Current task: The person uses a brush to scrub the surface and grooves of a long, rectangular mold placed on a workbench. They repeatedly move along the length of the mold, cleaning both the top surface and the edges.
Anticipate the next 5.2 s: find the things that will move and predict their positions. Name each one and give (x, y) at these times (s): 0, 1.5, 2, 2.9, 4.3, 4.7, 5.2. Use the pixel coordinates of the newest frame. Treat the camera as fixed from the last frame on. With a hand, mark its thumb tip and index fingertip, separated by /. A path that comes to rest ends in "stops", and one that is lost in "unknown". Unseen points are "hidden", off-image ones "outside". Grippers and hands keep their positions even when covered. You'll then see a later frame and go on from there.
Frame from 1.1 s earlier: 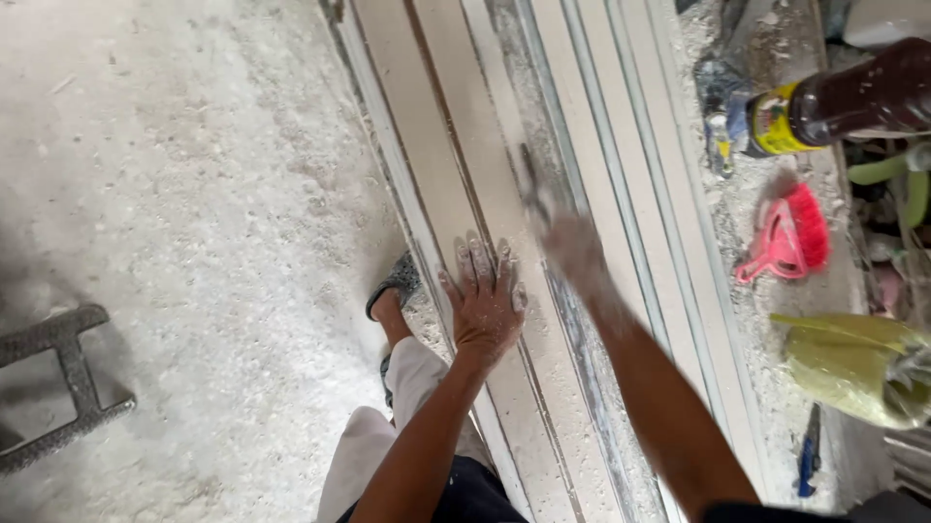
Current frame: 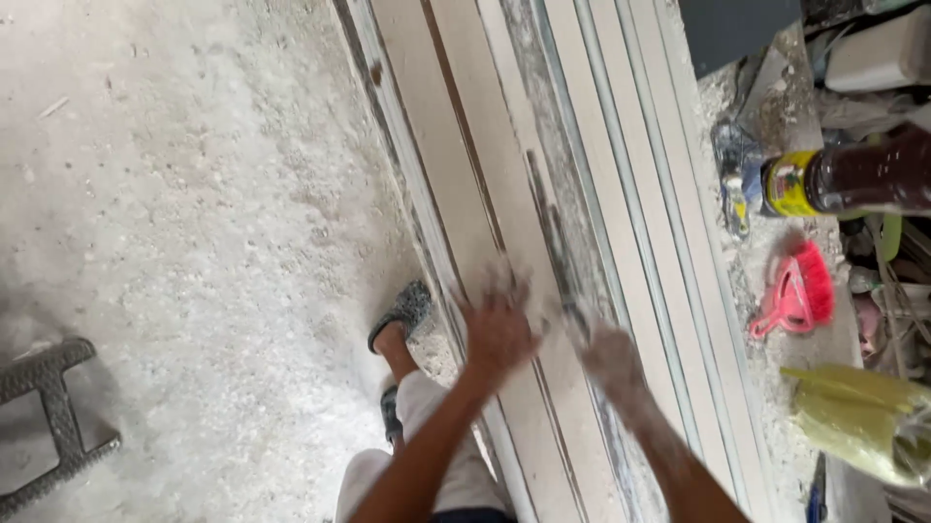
small metal scraping tool: (576, 320) (487, 43) (519, 138) outside (504, 57) (509, 82) (490, 8)
left hand: (549, 310)/(522, 263) (470, 62)/(442, 26) (468, 55)/(437, 15) (467, 64)/(437, 15) outside outside outside
right hand: (569, 304)/(570, 269) (484, 37)/(499, 46) (514, 132)/(526, 136) (499, 6)/(514, 5) (484, 39)/(506, 32) (493, 62)/(508, 52) outside

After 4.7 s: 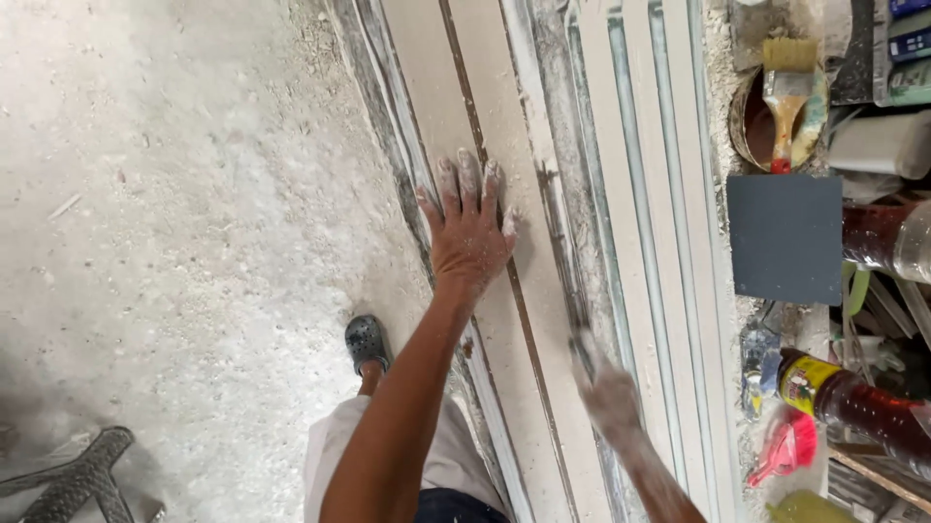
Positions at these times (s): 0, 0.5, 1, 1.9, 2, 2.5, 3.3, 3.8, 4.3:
small metal scraping tool: (585, 350) (578, 308) (568, 248) (548, 175) (532, 68) (520, 69) (524, 79) outside outside
left hand: (516, 217)/(488, 169) (517, 231)/(487, 176) (516, 222)/(488, 176) (496, 21)/outside outside outside outside outside outside
right hand: (572, 333)/(580, 306) (567, 279)/(580, 255) (562, 236)/(570, 220) (545, 185)/(554, 163) (530, 71)/(529, 69) (523, 92)/(537, 73) (515, 60)/(537, 35) outside outside

